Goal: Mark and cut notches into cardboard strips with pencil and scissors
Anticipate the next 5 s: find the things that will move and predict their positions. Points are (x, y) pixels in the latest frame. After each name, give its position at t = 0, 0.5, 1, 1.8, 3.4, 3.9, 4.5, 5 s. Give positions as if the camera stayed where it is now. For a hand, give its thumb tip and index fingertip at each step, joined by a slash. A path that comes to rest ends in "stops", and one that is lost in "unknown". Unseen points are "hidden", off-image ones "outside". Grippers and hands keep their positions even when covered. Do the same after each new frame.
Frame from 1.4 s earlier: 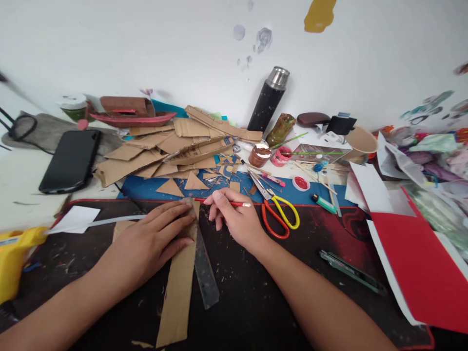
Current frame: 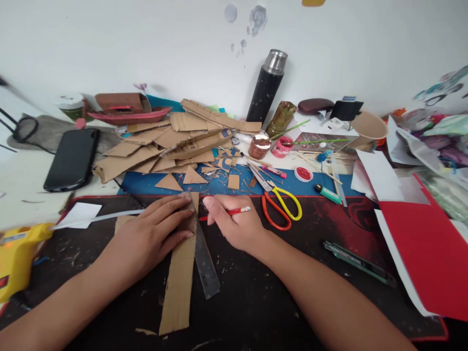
long cardboard strip: (182, 261) (180, 266) (180, 271) (186, 264) (186, 264) (178, 257) (170, 229) (168, 215)
clear plastic ruler: (202, 248) (201, 275) (208, 316) (248, 328) (261, 202) (251, 222) stops
red pencil: (225, 214) (235, 196) (246, 191) (236, 180) (233, 176) stops
left hand: (192, 232)/(194, 211) (191, 242)/(192, 227) (188, 241)/(192, 227) (192, 234)/(199, 238) (183, 184)/(179, 181) (191, 235)/(183, 206) (191, 216)/(193, 190) (196, 210)/(197, 182)
right hand: (203, 197)/(210, 224) (224, 174)/(219, 200) (225, 172)/(222, 191) (240, 180)/(225, 171) (219, 182)/(223, 185) (217, 190)/(223, 191) (255, 186)/(256, 182) (271, 208)/(268, 196)

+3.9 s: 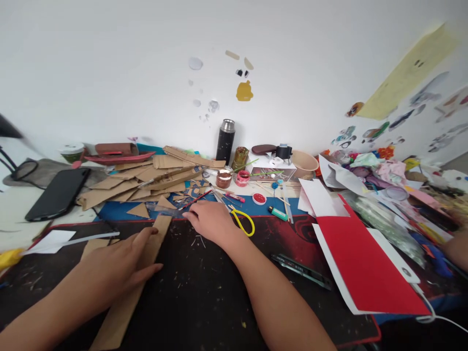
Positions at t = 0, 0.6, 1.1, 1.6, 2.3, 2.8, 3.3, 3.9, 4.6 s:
long cardboard strip: (139, 273) (134, 234) (135, 226) (136, 224) (127, 209) (113, 205) (136, 184) (124, 183) (54, 168)
scissors with red and yellow handles: (235, 214) (228, 218) (232, 219) (236, 222) (198, 212) (193, 207) (203, 203) (176, 229) (162, 221)
left hand: (156, 258)/(154, 232) (155, 232)/(162, 213) (161, 228)/(167, 207) (159, 222)/(166, 203) (138, 218)/(161, 204) (133, 217)/(153, 202) (131, 236)/(131, 222) (141, 205)/(146, 219) (110, 185)/(112, 194)
right hand: (184, 214)/(191, 216) (215, 208)/(219, 206) (232, 228)/(231, 219) (231, 226)/(233, 229) (186, 206)/(188, 215) (173, 205)/(186, 207) (189, 200)/(198, 207) (146, 241)/(168, 240) (157, 207)/(153, 214)

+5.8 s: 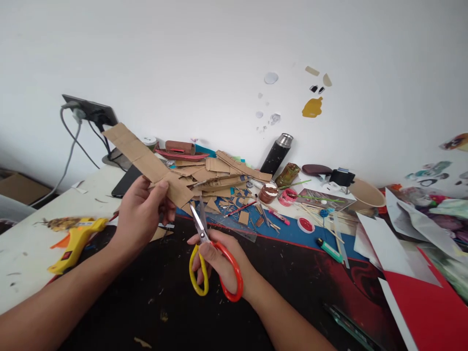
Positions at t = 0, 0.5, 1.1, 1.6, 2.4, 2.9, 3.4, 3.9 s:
left hand: (175, 179)/(165, 182) (186, 189)/(174, 189) stops
right hand: (197, 243)/(189, 244) (187, 251)/(188, 246) (185, 253)/(189, 247) (190, 246)/(186, 249) (184, 248)/(190, 247) stops

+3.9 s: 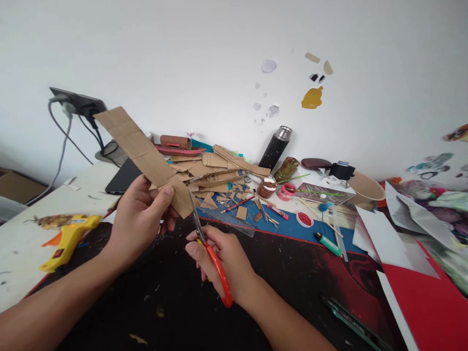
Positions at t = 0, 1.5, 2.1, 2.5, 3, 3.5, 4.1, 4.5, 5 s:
long cardboard strip: (146, 159) (146, 161) (147, 161) (148, 161) (150, 164) (151, 165) (153, 167) (154, 167) (150, 164)
right hand: (178, 246)/(185, 244) (176, 248)/(185, 243) (178, 247)/(185, 243) (180, 247)/(186, 246) (182, 245)/(192, 251) (193, 244)/(198, 253) (198, 240)/(205, 254) (196, 243)/(198, 256) (168, 268)/(185, 251)

